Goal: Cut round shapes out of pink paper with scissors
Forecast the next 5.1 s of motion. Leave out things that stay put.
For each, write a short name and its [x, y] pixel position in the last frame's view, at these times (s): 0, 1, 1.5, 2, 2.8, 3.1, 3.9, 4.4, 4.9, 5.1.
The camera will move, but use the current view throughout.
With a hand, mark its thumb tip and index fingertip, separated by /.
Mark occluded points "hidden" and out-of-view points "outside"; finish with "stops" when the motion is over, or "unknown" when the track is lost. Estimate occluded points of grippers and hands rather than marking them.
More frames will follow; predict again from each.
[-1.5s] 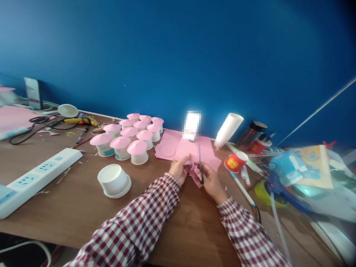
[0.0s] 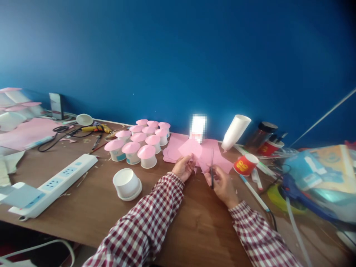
small pink paper piece: [191, 149] [197, 154] stops
left hand: [192, 154]/[191, 154] [201, 158]/[199, 158] stops
right hand: [206, 174]/[206, 166] [211, 167]/[209, 164] [208, 171]/[205, 167] [209, 170]/[205, 167] [206, 171]/[203, 169] stops

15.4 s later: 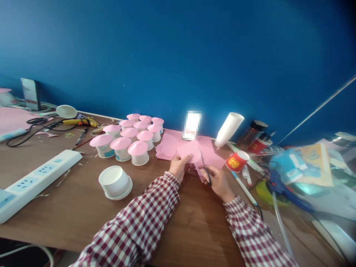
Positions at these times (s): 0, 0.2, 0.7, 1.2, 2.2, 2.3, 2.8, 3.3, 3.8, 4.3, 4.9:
dark-handled scissors: [205, 166] [205, 166] [204, 166] [205, 167] [206, 167] [205, 169] [202, 170] [200, 167] [199, 163] stops
right hand: [201, 170]/[198, 169] [201, 169]/[198, 170] [201, 169]/[198, 170] [201, 170]/[198, 171] [202, 171]/[198, 170] [200, 172]/[198, 171] [199, 173]/[196, 172] [195, 170]/[194, 169] [195, 166]/[193, 166] stops

